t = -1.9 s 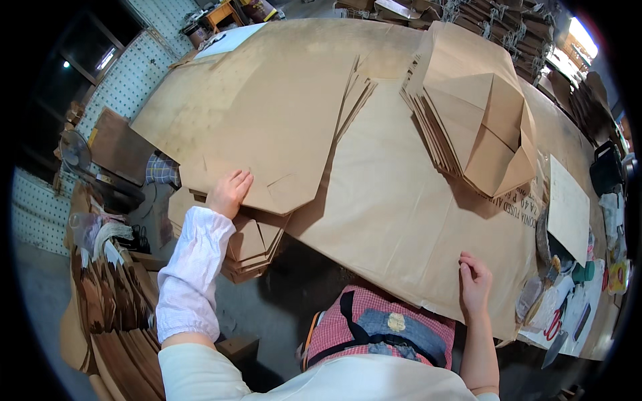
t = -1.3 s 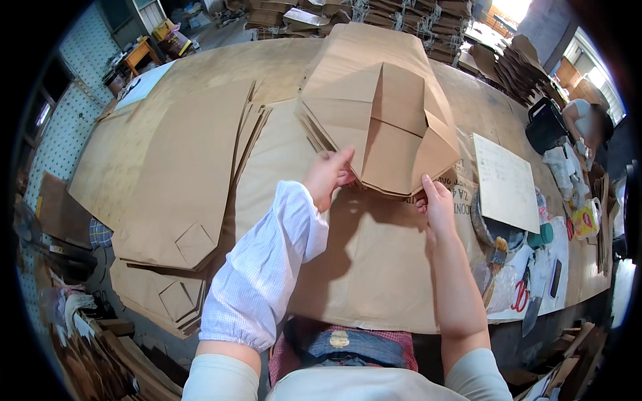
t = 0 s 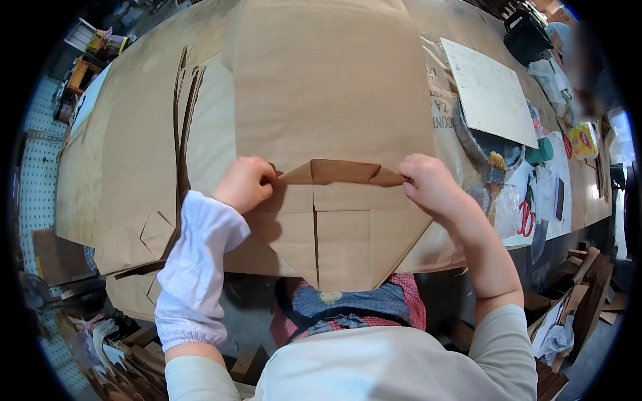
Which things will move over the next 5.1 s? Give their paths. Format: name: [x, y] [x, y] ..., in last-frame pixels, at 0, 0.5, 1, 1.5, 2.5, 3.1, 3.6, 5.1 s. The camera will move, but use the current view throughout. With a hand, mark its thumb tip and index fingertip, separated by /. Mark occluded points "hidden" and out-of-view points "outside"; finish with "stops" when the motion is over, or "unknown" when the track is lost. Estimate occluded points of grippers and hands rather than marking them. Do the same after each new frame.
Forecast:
brown paper bag: [333, 125] [335, 134] [336, 130] [335, 128] [334, 141] [335, 131] [350, 124] [332, 138]
wooden-handled glue brush: [493, 185] [493, 185] [493, 185] [493, 185] [493, 185] [493, 185] [495, 201] [343, 217]
left hand: [268, 183]/[271, 177] [310, 236]/[290, 184] [319, 177]/[303, 153] [292, 169]/[304, 157] [295, 207]/[294, 192] [302, 222]/[306, 203] [309, 247]/[309, 199] [327, 253]/[315, 170]
right hand: [404, 185]/[405, 177] [361, 233]/[380, 181] [395, 179]/[395, 165] [304, 209]/[317, 212] [411, 225]/[402, 195] [391, 205]/[399, 201] [496, 222]/[494, 207] [331, 211]/[331, 215]

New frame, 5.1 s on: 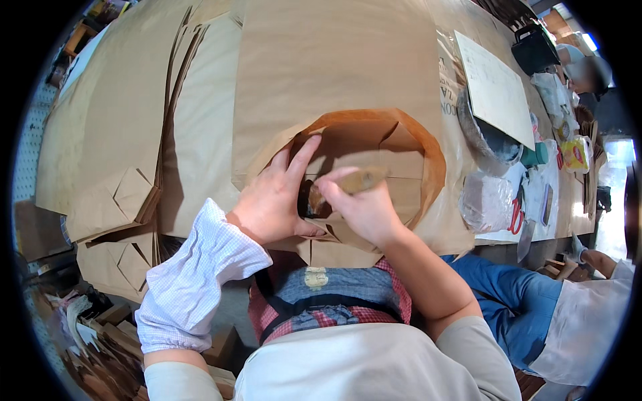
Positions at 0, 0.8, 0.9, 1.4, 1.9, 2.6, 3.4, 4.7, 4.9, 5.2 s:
brown paper bag: [338, 100] [336, 106] [336, 107] [333, 109] [337, 108] [334, 108] [335, 115] [333, 131] [341, 129] [337, 105]
wooden-handled glue brush: [339, 187] [363, 190] [362, 188] [397, 186] [428, 200] [388, 131] [406, 242] [395, 276] [366, 291] [434, 150]
left hand: [316, 227]/[314, 134] [295, 223]/[283, 193] [296, 223]/[285, 192] [302, 170]/[292, 168] [304, 160]/[298, 157] [278, 166]/[264, 130] [305, 187]/[307, 144] [301, 166]/[311, 146] [304, 166]/[313, 147] [298, 172]/[309, 151]
right hand: [327, 180]/[326, 184] [366, 203]/[357, 184] [362, 196]/[354, 178] [383, 181]/[381, 183] [425, 190]/[422, 192] [415, 139]/[395, 122] [407, 250]/[404, 237] [394, 281]/[393, 267] [364, 296]/[362, 287] [429, 147]/[424, 148]

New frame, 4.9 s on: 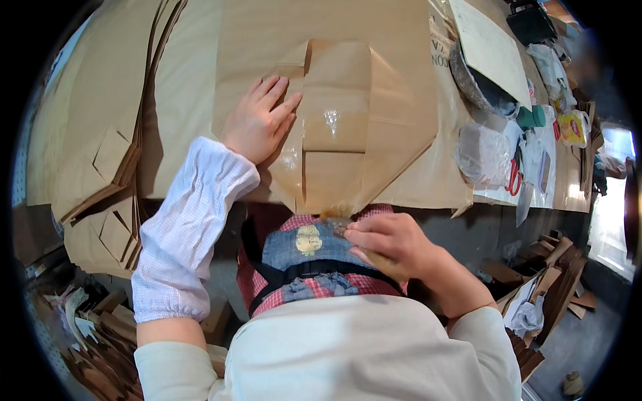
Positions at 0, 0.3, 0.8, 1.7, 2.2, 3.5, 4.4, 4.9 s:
brown paper bag: [326, 75] [322, 51] [321, 35] [329, 38] [325, 47] [325, 58] [329, 49] outside
wooden-handled glue brush: [359, 239] [422, 89] [366, 58] [486, 129] [489, 135] stops
left hand: [288, 114]/[296, 94] [282, 121]/[292, 99] [286, 124]/[284, 106] [267, 123]/[270, 105] [254, 119]/[257, 113] [279, 136]/[267, 137] [307, 161]/[295, 102] [271, 101]/[265, 95]
right hand: [357, 249]/[354, 238] [420, 85]/[415, 88] [350, 53]/[351, 53] [479, 156]/[477, 132] [400, 132]/[391, 117] [381, 142]/[389, 141] [336, 163]/[357, 115] [368, 127]/[366, 97]

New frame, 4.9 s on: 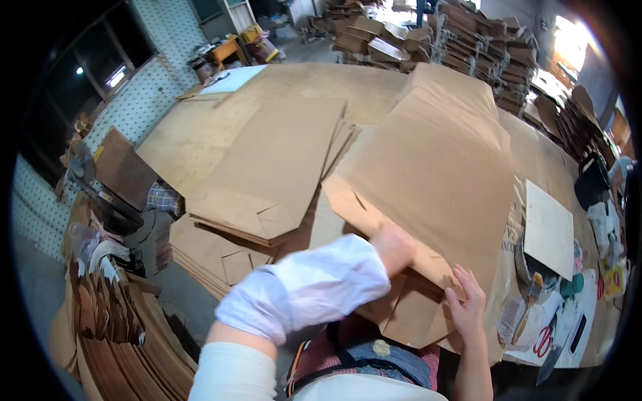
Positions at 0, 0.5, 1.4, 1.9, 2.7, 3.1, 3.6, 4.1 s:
brown paper bag: [426, 175] [269, 179] [291, 170] stops
brown paper bag: [416, 311] [439, 218] [435, 232] [433, 236] [438, 235] stops
left hand: [398, 253]/[396, 248] [236, 223]/[243, 211] [376, 250]/[381, 247] [397, 305]/[401, 260] [399, 260]/[406, 247] [423, 244]/[423, 237] [435, 240]/[434, 237] [384, 273]/[392, 263]
right hand: [449, 289]/[454, 269] [447, 282]/[448, 276] [469, 287]/[471, 282] [411, 312]/[436, 275] [435, 284]/[438, 275] [411, 277]/[418, 280] [424, 321]/[437, 299] [470, 316]/[469, 294]

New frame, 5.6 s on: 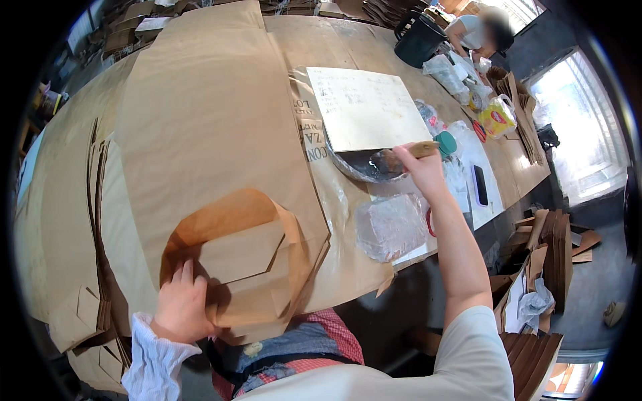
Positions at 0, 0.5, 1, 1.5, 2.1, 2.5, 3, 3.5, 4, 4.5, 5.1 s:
brown paper bag: [221, 170] [215, 170] [198, 201] [200, 202] [204, 199] [208, 198] [212, 198] [212, 189] [212, 195] [211, 196] [215, 208]
wooden-handled glue brush: [405, 155] [420, 158] [226, 264] [300, 251] [239, 275] [274, 264] [298, 262] [263, 202] [262, 204] [282, 301] [280, 341]
left hand: [215, 323]/[197, 286] [226, 326]/[187, 252] [230, 317]/[188, 238] [231, 311]/[197, 243] [220, 313]/[201, 288] [208, 272]/[201, 273] [208, 258]/[197, 258] [213, 265]/[214, 263] [211, 259]/[189, 231] [214, 276]/[200, 242] [214, 270]/[204, 240]
right hand: [396, 149]/[396, 153] [423, 151]/[418, 151] [211, 260]/[213, 261] [287, 248]/[289, 249] [240, 282]/[229, 269] [268, 258]/[270, 255] [286, 260]/[286, 260] [289, 203]/[265, 198] [282, 200]/[258, 196] [290, 296]/[280, 286] [290, 350]/[278, 342]

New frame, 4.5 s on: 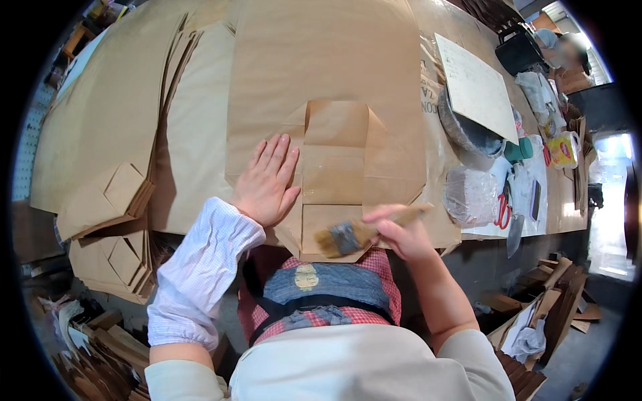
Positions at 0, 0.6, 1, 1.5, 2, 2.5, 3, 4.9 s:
brown paper bag: [324, 105] [326, 118] [322, 111] [326, 123] [320, 105] [324, 92] [329, 93] [326, 116]
wooden-handled glue brush: [369, 229] [357, 269] [325, 262] [387, 259] [422, 147] [361, 118] [416, 160] [479, 181]
left hand: [294, 186]/[294, 146] [298, 179]/[299, 145] [297, 169]/[300, 150] [292, 167]/[298, 149] [283, 173]/[293, 153] [291, 176]/[285, 158] [289, 175]/[285, 159] [279, 192]/[272, 189]
right hand: [381, 225]/[372, 213] [360, 282]/[356, 269] [334, 273]/[319, 260] [378, 272]/[377, 259] [409, 147]/[409, 146] [349, 115]/[351, 112] [411, 164]/[413, 143] [378, 196]/[384, 196]

